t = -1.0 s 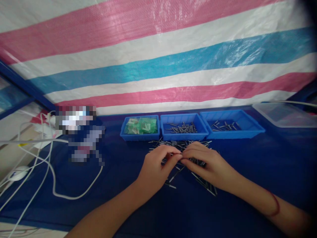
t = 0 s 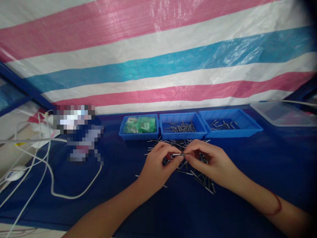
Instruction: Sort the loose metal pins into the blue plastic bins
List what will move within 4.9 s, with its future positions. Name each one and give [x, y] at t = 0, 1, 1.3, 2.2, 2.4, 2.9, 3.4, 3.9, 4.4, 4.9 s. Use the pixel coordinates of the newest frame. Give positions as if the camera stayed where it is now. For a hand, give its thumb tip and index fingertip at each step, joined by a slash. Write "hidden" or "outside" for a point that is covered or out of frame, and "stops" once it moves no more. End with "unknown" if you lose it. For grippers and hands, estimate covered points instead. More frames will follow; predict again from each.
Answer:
pile of metal pins: [186, 162] [186, 162] [186, 162] [189, 156] [191, 155] [192, 154] [185, 155] [184, 148] stops
left hand: [183, 159]/[182, 156] [145, 180]/[151, 176] [146, 176]/[153, 176] [173, 175]/[165, 147] [181, 174]/[174, 148] [198, 184]/[191, 154] [197, 184]/[181, 163] [196, 177]/[179, 159] [185, 160]/[180, 148] [179, 153]/[179, 155]
right hand: [187, 157]/[185, 159] [189, 155]/[190, 161] [167, 185]/[168, 185] [209, 185]/[214, 157] [214, 185]/[214, 164] [216, 177]/[209, 165] [199, 159]/[190, 154] [187, 155]/[183, 153] [189, 158]/[183, 154] [187, 157]/[180, 157]

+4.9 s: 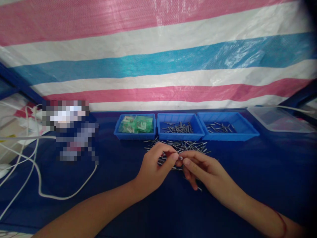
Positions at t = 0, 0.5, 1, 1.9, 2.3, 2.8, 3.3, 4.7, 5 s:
thin metal pin: [180, 158] [183, 158] [201, 137] hidden hidden hidden hidden hidden hidden
thin metal pin: hidden hidden hidden hidden hidden hidden hidden [192, 176] [182, 158]
left hand: [176, 156]/[176, 157] [179, 159]/[178, 158] [183, 166]/[186, 162] [190, 181]/[185, 175] [188, 177]/[183, 171] [181, 160]/[179, 158] [187, 166]/[186, 164] [189, 174]/[186, 172] [180, 158]/[180, 160]
right hand: [184, 160]/[176, 159] [185, 160]/[180, 160] [208, 141]/[207, 141] [192, 162]/[187, 160] [190, 164]/[186, 165] [190, 161]/[186, 163] [188, 162]/[187, 161] [210, 149]/[207, 149] [189, 164]/[184, 162]

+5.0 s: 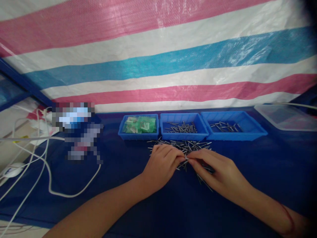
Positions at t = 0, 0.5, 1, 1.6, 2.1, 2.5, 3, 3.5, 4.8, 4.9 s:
thin metal pin: [186, 157] [187, 158] [188, 156] [228, 120] hidden hidden hidden hidden hidden hidden
thin metal pin: hidden hidden hidden hidden hidden hidden [187, 162] [186, 154] hidden hidden
left hand: [184, 158]/[183, 159] [185, 158]/[183, 157] [184, 159]/[186, 157] [197, 188]/[196, 174] [193, 179]/[192, 174] [188, 172]/[182, 168] [186, 163]/[183, 162] [183, 154]/[180, 154] [186, 167]/[187, 167] [186, 167]/[187, 167]
right hand: [193, 164]/[187, 162] [191, 161]/[187, 162] [193, 161]/[190, 160] [233, 122]/[230, 122] [216, 137]/[213, 132] [200, 152]/[195, 150] [191, 163]/[190, 167] [192, 157]/[189, 160] [217, 149]/[218, 150] [215, 157]/[217, 157]

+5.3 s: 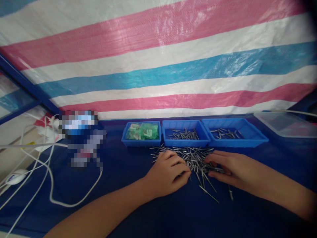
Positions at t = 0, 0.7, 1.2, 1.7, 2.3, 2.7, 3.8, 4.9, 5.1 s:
thin metal pin: hidden hidden [177, 154] [180, 157] [196, 133] hidden hidden hidden hidden
left hand: [190, 175]/[190, 175] [187, 169]/[188, 168] [183, 160]/[185, 159] [184, 163]/[186, 161] [185, 169]/[182, 157] [194, 193]/[193, 186] [185, 174]/[189, 172] [180, 162]/[180, 161] [179, 161]/[181, 161]
right hand: [212, 172]/[207, 169] [211, 165]/[207, 167] [180, 156]/[176, 154] [183, 160]/[183, 159] [207, 142]/[204, 143] [230, 127]/[232, 131] [191, 174]/[190, 176] [183, 168]/[179, 168] [182, 168]/[177, 167]

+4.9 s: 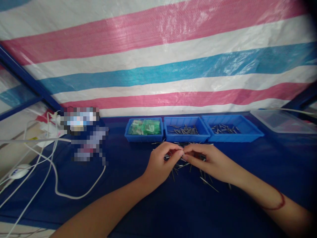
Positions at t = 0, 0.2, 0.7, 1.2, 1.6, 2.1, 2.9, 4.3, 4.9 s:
thin metal pin: [182, 153] [182, 153] [184, 147] [217, 124] hidden hidden hidden hidden hidden
thin metal pin: [209, 184] [209, 184] [209, 184] [209, 184] [209, 184] [209, 184] [209, 184] [209, 184] [210, 191]
left hand: [182, 153]/[182, 153] [181, 153]/[183, 152] [180, 153]/[181, 150] [183, 160]/[187, 157] [185, 164]/[188, 158] [185, 163]/[188, 156] [189, 162]/[190, 156] [191, 165]/[191, 151] [208, 191]/[206, 187]
right hand: [185, 158]/[181, 159] [184, 159]/[179, 159] [190, 148]/[189, 151] [223, 123]/[221, 124] [191, 158]/[189, 158] [193, 155]/[191, 157] [205, 148]/[199, 150] [216, 129]/[213, 132] [212, 133]/[208, 134]

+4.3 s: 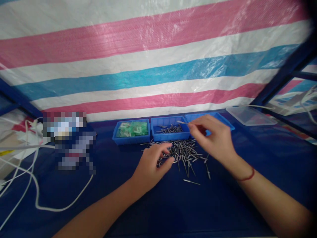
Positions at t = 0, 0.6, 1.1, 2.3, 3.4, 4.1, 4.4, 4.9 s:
thin metal pin: [192, 182] [191, 184] [168, 150] [197, 118] hidden hidden hidden hidden
thin metal pin: hidden hidden hidden [205, 172] [201, 160] [160, 147] stops
left hand: [173, 161]/[173, 149] [190, 184]/[188, 181] [170, 154]/[169, 154] [183, 179]/[183, 167] [170, 163]/[170, 165] [164, 151]/[166, 154] [166, 153]/[168, 154] [163, 152]/[162, 151]
right hand: [192, 127]/[190, 130] [189, 131]/[187, 132] [169, 150]/[168, 150] [201, 118]/[201, 118] [202, 165]/[201, 166] [162, 148]/[164, 148] [163, 148]/[166, 150] [166, 149]/[166, 152]

